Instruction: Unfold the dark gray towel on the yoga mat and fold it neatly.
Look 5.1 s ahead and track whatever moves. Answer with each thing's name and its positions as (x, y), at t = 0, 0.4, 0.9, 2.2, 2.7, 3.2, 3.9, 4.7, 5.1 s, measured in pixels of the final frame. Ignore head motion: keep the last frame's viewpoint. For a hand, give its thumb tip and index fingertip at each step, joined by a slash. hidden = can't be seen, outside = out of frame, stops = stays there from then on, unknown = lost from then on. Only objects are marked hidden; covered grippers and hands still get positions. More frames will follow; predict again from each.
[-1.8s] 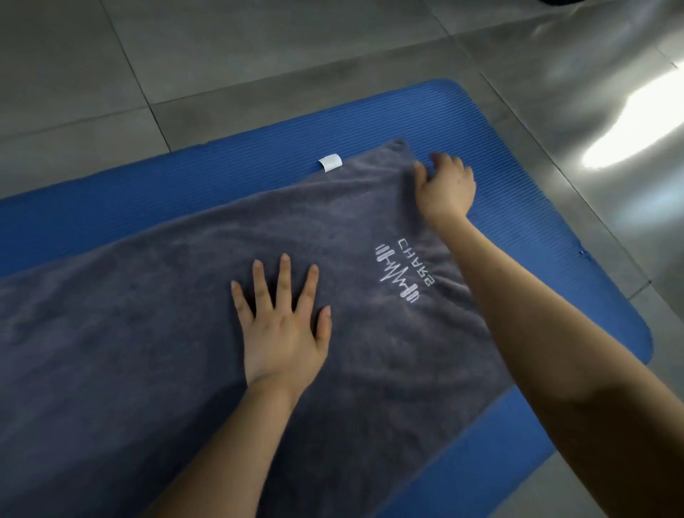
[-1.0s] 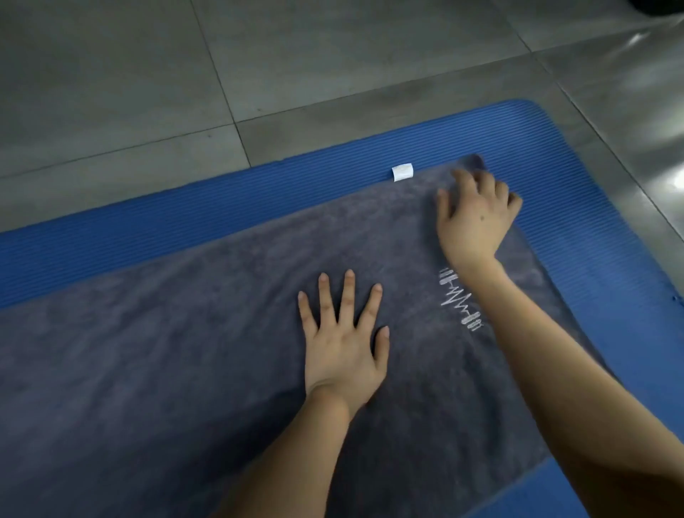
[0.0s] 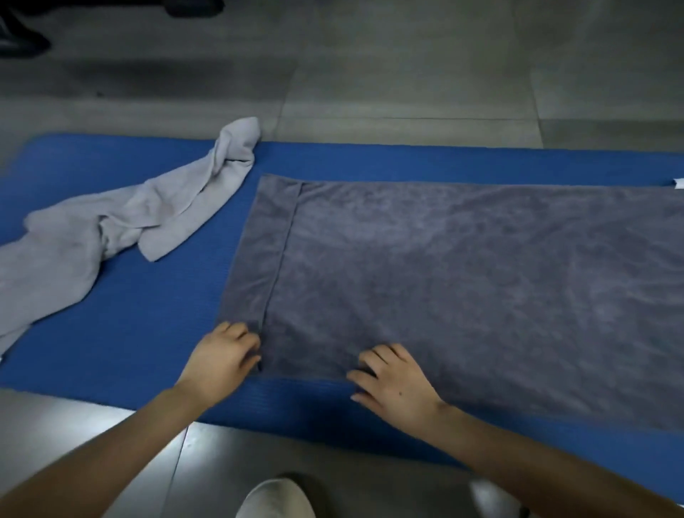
dark gray towel: (502, 294) (466, 285) (470, 289) (511, 286) (394, 280) (380, 283) (391, 280) (371, 279) (323, 288)
left hand: (252, 371)/(248, 359) (244, 384)/(246, 368) (290, 363)/(291, 359) (422, 295)/(434, 297) (389, 308)/(394, 310) (410, 311)/(405, 307) (428, 329)/(409, 323) (283, 298)/(276, 283) (206, 319)/(204, 312)
right hand: (353, 397)/(354, 377) (362, 387)/(358, 379) (390, 378)/(388, 371) (583, 302)/(574, 298) (447, 266)/(451, 273) (445, 215)/(446, 220) (510, 214)/(518, 213) (371, 78)/(373, 68) (271, 149)/(273, 143)

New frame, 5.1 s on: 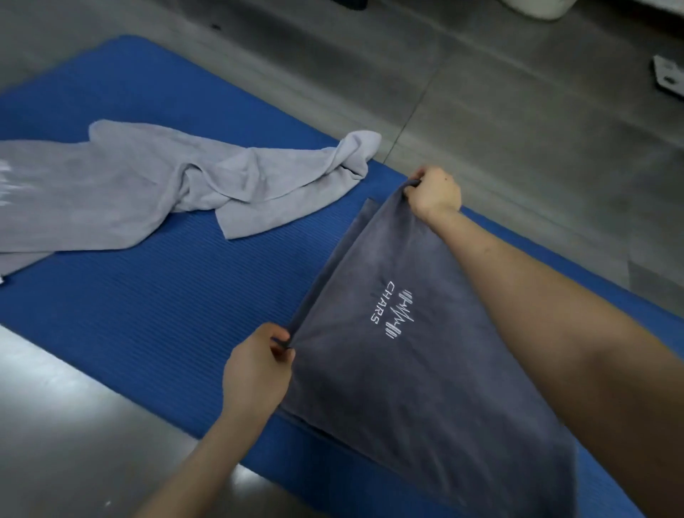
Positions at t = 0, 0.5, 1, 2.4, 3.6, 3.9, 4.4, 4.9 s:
dark gray towel: (422, 358) (431, 359) (417, 342) (375, 335) (372, 325) (416, 358) (436, 379) (437, 410)
left hand: (288, 341)/(288, 331) (283, 363)/(290, 343) (402, 410)/(398, 383) (322, 371)/(317, 366) (273, 370)/(271, 356) (303, 314)/(310, 300) (386, 381)/(384, 365) (327, 432)/(342, 426)
right hand: (412, 185)/(413, 179) (435, 255)/(435, 228) (545, 494)/(545, 475) (437, 284)/(449, 281) (459, 283)/(457, 292) (527, 385)/(520, 401) (549, 481)/(558, 481) outside

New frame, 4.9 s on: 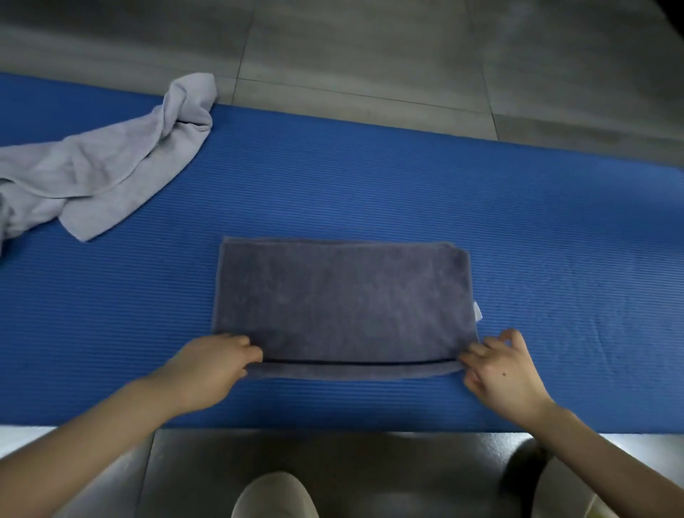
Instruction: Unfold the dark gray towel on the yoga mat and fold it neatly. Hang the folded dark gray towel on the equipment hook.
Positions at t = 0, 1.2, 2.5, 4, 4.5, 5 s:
dark gray towel: (344, 308) (339, 279) (266, 257) (380, 186) hidden hidden
left hand: (249, 368)/(263, 357) (305, 317)/(306, 293) (258, 254)/(250, 274) (365, 185)/(348, 136) unknown
right hand: (473, 364)/(473, 373) (415, 313)/(415, 288) (322, 219)/(332, 212) (396, 197)/(399, 171) unknown

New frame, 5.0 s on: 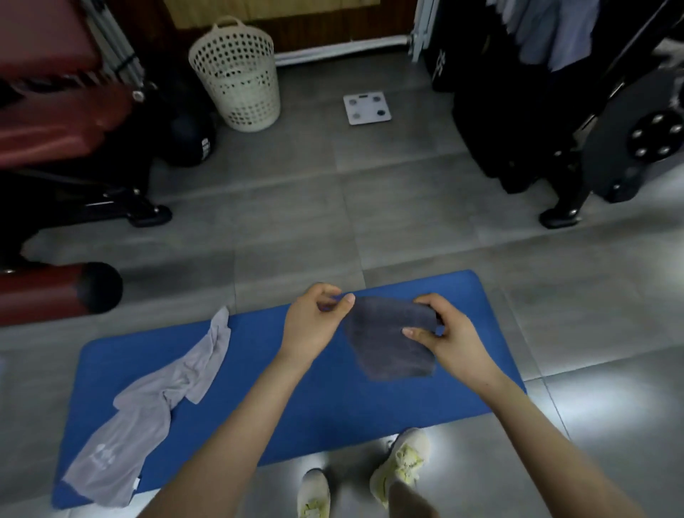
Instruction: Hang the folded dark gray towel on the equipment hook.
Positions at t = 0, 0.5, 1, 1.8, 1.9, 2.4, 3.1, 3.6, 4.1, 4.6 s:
dark gray towel: (390, 336) (460, 192) outside outside outside outside outside outside outside outside
left hand: (352, 293)/(346, 295) (419, 159)/(421, 157) outside outside outside outside outside outside outside outside
right hand: (407, 327)/(408, 315) (467, 168)/(474, 151) outside outside outside outside outside outside outside outside

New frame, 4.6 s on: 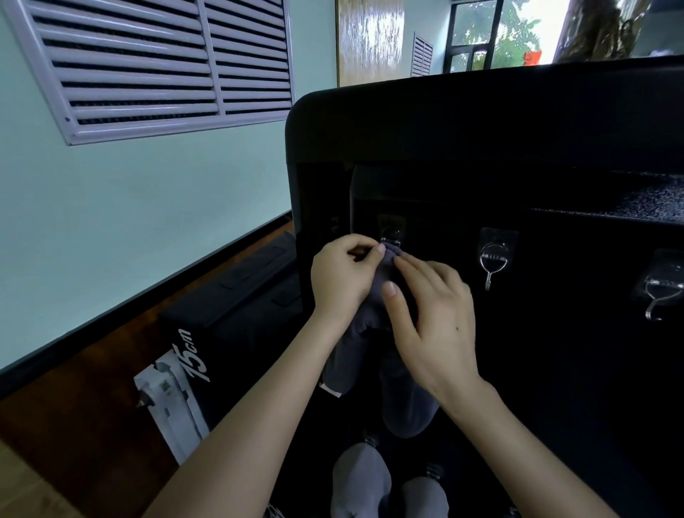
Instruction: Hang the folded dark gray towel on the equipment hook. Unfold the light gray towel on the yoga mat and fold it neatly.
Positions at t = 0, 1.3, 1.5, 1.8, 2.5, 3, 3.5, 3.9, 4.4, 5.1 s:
dark gray towel: (376, 320) (385, 335) (385, 335) (385, 335) hidden hidden hidden hidden hidden hidden
left hand: (380, 243)/(381, 243) (421, 379)/(417, 365) (534, 496)/(519, 488) outside unknown
right hand: (389, 280)/(393, 252) (457, 419)/(450, 407) outside outside unknown

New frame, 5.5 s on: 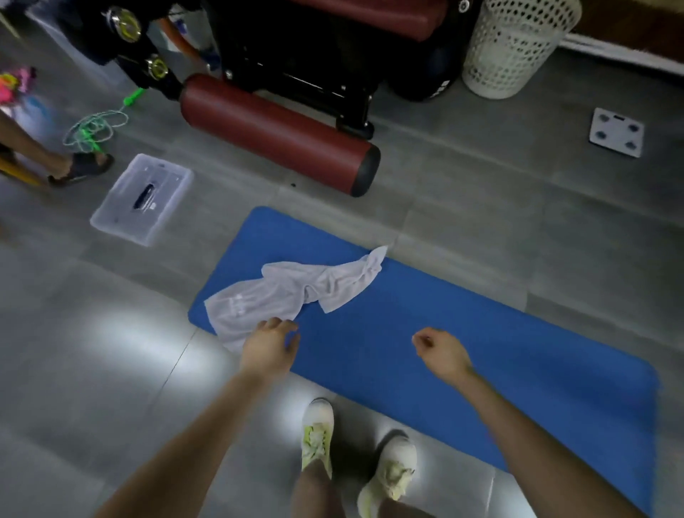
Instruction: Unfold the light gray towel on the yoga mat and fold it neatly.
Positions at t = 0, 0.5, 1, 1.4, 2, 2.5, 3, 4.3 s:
light gray towel: (289, 290) (289, 290) (288, 284) (299, 285) (363, 329) (422, 330) (464, 319) (434, 332)
left hand: (291, 332)/(293, 329) (338, 313)/(337, 310) (356, 279)/(353, 274) (360, 287)/(360, 285) (404, 328)/(407, 333) (437, 303)/(439, 305) (480, 294)/(483, 292) (363, 336)/(361, 322)
right hand: (416, 337)/(417, 350) (402, 327)/(399, 328) (396, 320)/(396, 314) (396, 328)/(398, 320) (403, 339)/(404, 324) (486, 358)/(494, 363) (560, 329)/(561, 330) (417, 366)/(427, 357)

